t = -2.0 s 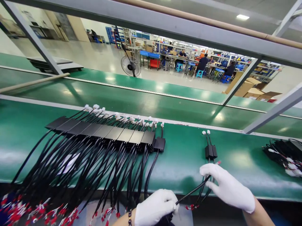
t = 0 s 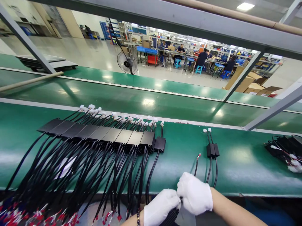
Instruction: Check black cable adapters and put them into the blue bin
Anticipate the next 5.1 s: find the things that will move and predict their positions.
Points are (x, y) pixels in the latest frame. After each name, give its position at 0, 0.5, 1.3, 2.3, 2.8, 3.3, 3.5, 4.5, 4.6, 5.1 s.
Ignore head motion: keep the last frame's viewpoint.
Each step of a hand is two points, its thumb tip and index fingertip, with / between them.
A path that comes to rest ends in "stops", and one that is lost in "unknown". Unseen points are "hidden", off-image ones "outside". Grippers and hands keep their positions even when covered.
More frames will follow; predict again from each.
black cable adapter: (172, 216) (172, 216) (178, 215) (181, 205) (202, 199) (194, 213) outside (183, 218) (183, 217) (179, 218)
left hand: (182, 199)/(177, 213) (181, 200)/(177, 214) (178, 203)/(178, 208) (179, 201)/(179, 203) unknown
right hand: (185, 198)/(186, 196) (187, 197)/(187, 195) (190, 195)/(190, 195) (188, 197)/(188, 200) (208, 197)/(212, 198) (200, 201)/(200, 204) (199, 192)/(198, 199) (193, 183)/(198, 195) (193, 181)/(197, 194) (190, 179)/(197, 194)

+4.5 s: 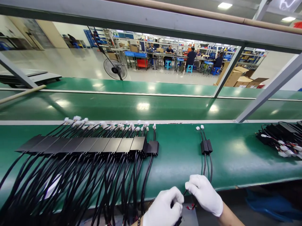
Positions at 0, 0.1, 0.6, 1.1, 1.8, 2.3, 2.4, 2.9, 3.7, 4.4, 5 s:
black cable adapter: (177, 220) (177, 219) (173, 220) (163, 224) (160, 225) (160, 225) outside outside (156, 224) (151, 225) outside
left hand: (175, 208)/(180, 204) (175, 208)/(180, 202) (176, 205)/(179, 192) (176, 196)/(175, 201) (174, 202)/(177, 205) (174, 199)/(176, 206) (175, 195)/(176, 206) (174, 196)/(175, 207) (168, 200)/(175, 201) (168, 184)/(173, 198) (173, 199)/(173, 207)
right hand: (185, 183)/(192, 194) (185, 181)/(191, 193) (183, 179)/(190, 193) (176, 184)/(184, 198) (172, 181)/(182, 194) (174, 182)/(182, 196) (173, 184)/(181, 197) (172, 185)/(180, 198) (171, 181)/(180, 195) (178, 187)/(178, 194) (178, 197)/(178, 203)

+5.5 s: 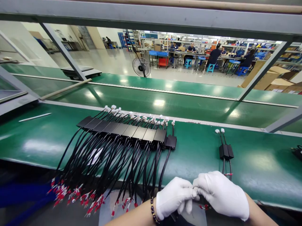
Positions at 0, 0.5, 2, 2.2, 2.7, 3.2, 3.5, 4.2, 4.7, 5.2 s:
black cable adapter: (174, 216) (175, 216) (176, 215) (175, 215) (173, 213) (176, 206) (174, 206) (173, 203) (178, 196) (179, 198)
left hand: (196, 195)/(196, 203) (194, 199)/(198, 207) (189, 205)/(196, 209) (190, 211)/(195, 203) (190, 203)/(193, 211) (188, 193)/(192, 196) (187, 191)/(183, 193) (183, 186)/(182, 193) (180, 176)/(191, 183) (184, 189)/(188, 184)
right hand: (198, 189)/(199, 195) (199, 192)/(199, 197) (205, 195)/(202, 199) (207, 185)/(205, 189) (204, 180)/(206, 188) (184, 186)/(181, 181) (197, 162)/(194, 165) (189, 170)/(188, 171) (192, 164)/(187, 169) (201, 154)/(195, 160)

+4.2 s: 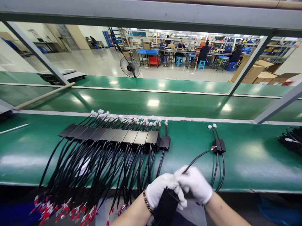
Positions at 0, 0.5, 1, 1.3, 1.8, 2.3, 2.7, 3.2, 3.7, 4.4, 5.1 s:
black cable adapter: (167, 205) (172, 196) (173, 198) (172, 198) (176, 204) (176, 207) (175, 210) (175, 211) (169, 207) (155, 212) (160, 216)
left hand: (177, 186)/(176, 193) (173, 176)/(185, 182) (178, 189)/(182, 183) (176, 181)/(182, 178) (183, 193)/(189, 184) (183, 197)/(185, 197) (182, 202)/(186, 203) (181, 203)/(185, 203) (174, 198)/(183, 196) (162, 202)/(160, 204) (167, 213)/(160, 213)
right hand: (182, 169)/(181, 170) (184, 163)/(181, 168) (193, 151)/(189, 158) (188, 162)/(186, 171) (189, 175)/(184, 178) (188, 183)/(184, 185) (190, 185)/(183, 189) (191, 185)/(184, 189) (186, 182)/(180, 186) (168, 189)/(161, 195) (170, 204)/(171, 207)

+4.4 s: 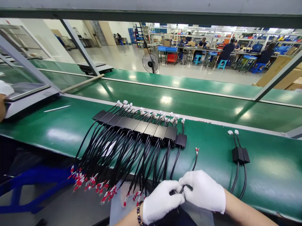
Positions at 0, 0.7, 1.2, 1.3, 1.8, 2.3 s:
black cable adapter: (174, 208) (177, 214) (179, 216) (179, 216) (176, 220) (172, 219)
left hand: (182, 201)/(179, 202) (184, 213)/(178, 211) (184, 214)/(180, 215) (184, 214)/(180, 214) (185, 200)/(181, 215) (182, 198)/(179, 212)
right hand: (187, 189)/(179, 194) (187, 204)/(187, 208) (190, 206)/(188, 210) (191, 205)/(188, 209) (191, 206)/(191, 211) (191, 202)/(190, 206)

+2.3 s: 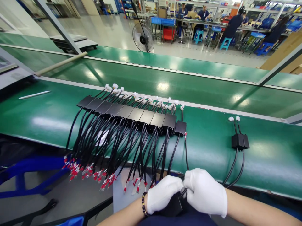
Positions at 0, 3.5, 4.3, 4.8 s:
black cable adapter: (173, 204) hidden (190, 179) (181, 170)

